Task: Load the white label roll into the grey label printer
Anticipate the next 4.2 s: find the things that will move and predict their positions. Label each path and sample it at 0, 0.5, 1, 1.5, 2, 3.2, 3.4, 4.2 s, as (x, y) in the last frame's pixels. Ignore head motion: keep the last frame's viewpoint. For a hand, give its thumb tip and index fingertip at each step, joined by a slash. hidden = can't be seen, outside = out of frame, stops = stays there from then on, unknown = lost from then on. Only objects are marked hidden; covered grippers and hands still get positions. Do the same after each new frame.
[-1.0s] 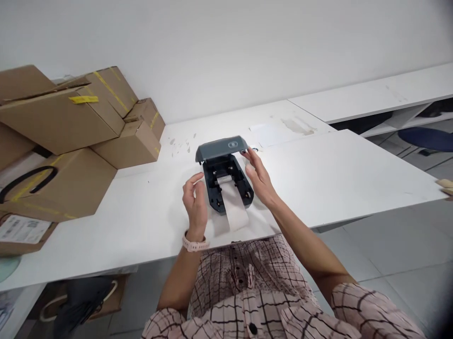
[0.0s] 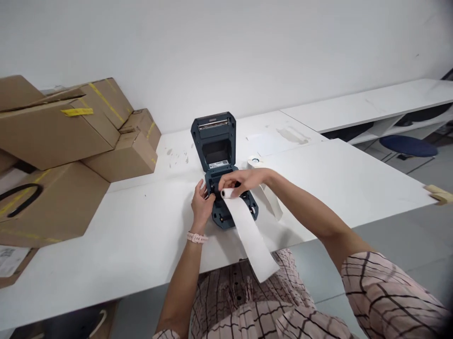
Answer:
grey label printer with hinged lid: (221, 169) (221, 169) (221, 169) (221, 169) (221, 169) (221, 169) (222, 168) (229, 192)
small narrow paper roll with black core: (229, 194) (299, 182) (286, 187) stops
large white label roll: (255, 164) (255, 164) (255, 164) (241, 176) (227, 188) stops
left hand: (214, 194)/(203, 179) (215, 194)/(199, 180) (214, 193)/(201, 180) (213, 192)/(200, 181) (214, 193)/(200, 179) (233, 216)/(210, 197) (233, 215)/(210, 197) (222, 207)/(215, 193)
right hand: (234, 196)/(222, 191) (300, 187)/(293, 181) (275, 173)/(265, 155) unknown

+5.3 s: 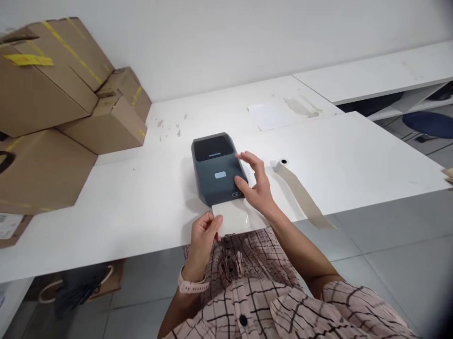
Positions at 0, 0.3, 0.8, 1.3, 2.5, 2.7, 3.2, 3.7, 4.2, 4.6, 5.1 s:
grey label printer with hinged lid: (218, 169) (218, 169) (218, 169) (213, 147) (209, 142) stops
small narrow paper roll with black core: (282, 165) (282, 165) (282, 165) (282, 165) (282, 165) (282, 165) (282, 165) (286, 165) (216, 166) stops
large white label roll: (215, 162) (215, 162) (215, 162) (215, 162) (214, 164) (216, 143) (254, 144) stops
left hand: (224, 215)/(214, 232) (193, 200)/(189, 188) (199, 197)/(193, 179) (189, 161)/(184, 148) (203, 173)/(196, 156) (203, 173)/(196, 156) (203, 172)/(196, 157) (203, 172)/(196, 156) stops
right hand: (236, 177)/(238, 152) (220, 189)/(211, 175) (246, 187)/(245, 166) (228, 127)/(233, 97) (217, 175)/(194, 149) (229, 160)/(200, 130) (256, 148)/(252, 132) (289, 175)/(278, 170) (216, 169)/(209, 163) (220, 170)/(212, 168) (222, 203)/(213, 194)

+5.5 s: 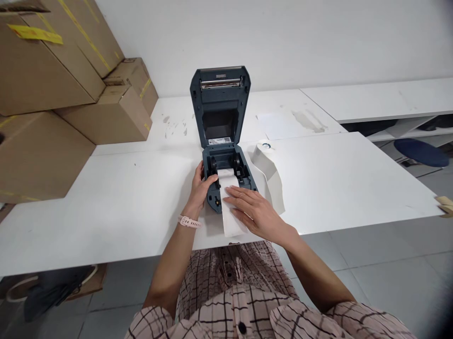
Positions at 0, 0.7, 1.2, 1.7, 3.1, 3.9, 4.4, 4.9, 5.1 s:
grey label printer with hinged lid: (222, 146) (222, 146) (222, 146) (222, 146) (222, 146) (228, 175) (222, 150) (219, 146) (219, 146)
left hand: (217, 174)/(208, 159) (217, 174)/(208, 159) (217, 173)/(208, 158) (201, 164)/(211, 166) (238, 222)/(232, 241) (215, 202)/(203, 183) (213, 168)/(201, 148) (214, 174)/(196, 151) (210, 175)/(187, 151)
right hand: (233, 210)/(223, 200) (233, 210)/(223, 201) (232, 210)/(222, 202) (268, 37)/(245, 57) (248, 184)/(251, 166) (241, 202)/(248, 175) (251, 115)/(257, 77) (226, 156)/(217, 158) (227, 169)/(222, 174)

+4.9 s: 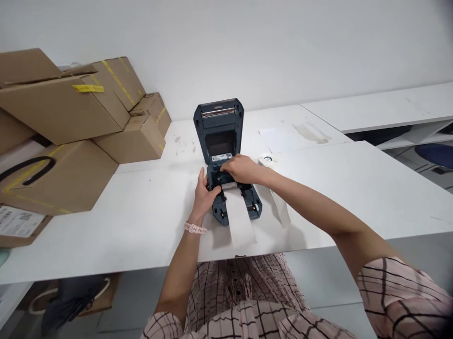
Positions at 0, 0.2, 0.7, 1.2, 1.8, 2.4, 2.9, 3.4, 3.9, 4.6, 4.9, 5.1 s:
grey label printer with hinged lid: (222, 162) (222, 162) (222, 162) (222, 162) (222, 162) (222, 162) (222, 162) (222, 162) (222, 162) (224, 162) (232, 178) (232, 185)
small narrow paper roll with black core: (229, 186) (229, 186) (234, 189) (325, 182) (308, 184) stops
large white label roll: (266, 162) (266, 162) (266, 162) (266, 162) (266, 162) (237, 168) (227, 182) stops
left hand: (220, 187)/(203, 167) (216, 188)/(196, 167) (217, 187)/(196, 168) (217, 186)/(197, 168) (218, 185)/(198, 167) (217, 187)/(198, 168) (217, 187)/(199, 168) (216, 186)/(202, 168) (224, 187)/(210, 169) (228, 192)/(211, 170) (199, 180)/(198, 169) (219, 194)/(202, 179)
right hand: (229, 171)/(222, 172) (232, 183)/(227, 187) (231, 188)/(222, 192) (328, 185)/(317, 172) (294, 170)/(284, 150) (242, 181)/(230, 165) (228, 192)/(220, 178) (235, 227)/(223, 203) (247, 243)/(224, 206) (240, 102)/(232, 97) (254, 161)/(246, 156) (249, 188)/(251, 169)

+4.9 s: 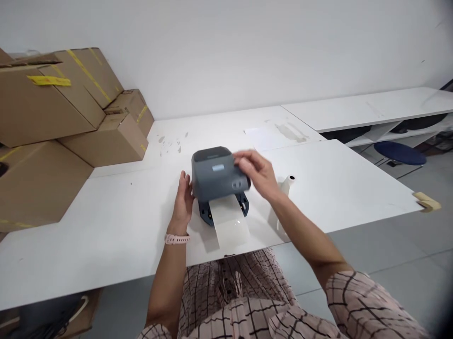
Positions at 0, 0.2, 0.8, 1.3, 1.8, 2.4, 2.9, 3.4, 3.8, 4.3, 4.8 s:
grey label printer with hinged lid: (218, 178) (218, 185) (218, 192) (220, 188) (218, 188) (218, 188) (219, 185) (212, 162) stops
small narrow paper roll with black core: (290, 181) (290, 181) (290, 181) (290, 181) (290, 181) (290, 181) (290, 181) (290, 181) (290, 181) (290, 181) (276, 179)
large white label roll: (215, 180) (215, 180) (215, 180) (215, 180) (215, 180) (215, 180) (215, 180) (215, 180) (215, 180) (217, 182) (253, 164)
left hand: (184, 181)/(184, 170) (206, 195)/(188, 180) (205, 204)/(186, 193) (208, 212)/(189, 198) (241, 230)/(237, 231) (193, 216)/(193, 212) (199, 210)/(192, 191) (198, 184)/(190, 174) (201, 190)/(197, 183) stops
right hand: (239, 160)/(231, 156) (235, 188)/(237, 168) (236, 194)/(242, 176) (238, 195)/(239, 176) (238, 195)/(240, 175) (223, 210)/(215, 198) (252, 201)/(247, 184) (218, 117)/(223, 103) (208, 126)/(206, 101) (217, 192)/(196, 166) (254, 169)/(247, 154)

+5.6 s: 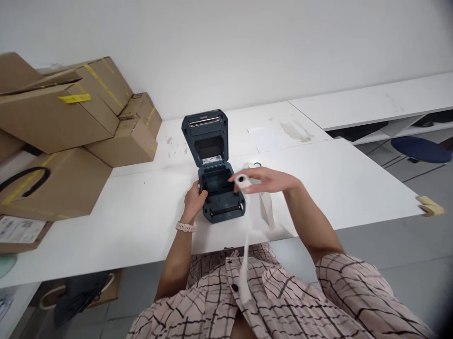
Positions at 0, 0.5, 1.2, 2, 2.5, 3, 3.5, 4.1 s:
grey label printer with hinged lid: (213, 166) (213, 166) (213, 166) (213, 166) (217, 175) (220, 189) stops
small narrow paper roll with black core: (241, 182) (215, 190) (218, 189) (218, 189) (218, 189) hidden hidden hidden
left hand: (204, 192)/(202, 181) (207, 191)/(203, 180) (212, 188)/(203, 179) (216, 196)/(204, 186) (202, 211)/(195, 198) (213, 203)/(206, 191) (219, 224)/(214, 236) (223, 228)/(216, 245)
right hand: (244, 192)/(230, 182) (218, 191)/(211, 190) (226, 208)/(218, 206) (232, 190)/(225, 179) (232, 132)/(219, 133) (234, 202)/(243, 183) (235, 204)/(241, 185) (226, 208)/(223, 190)

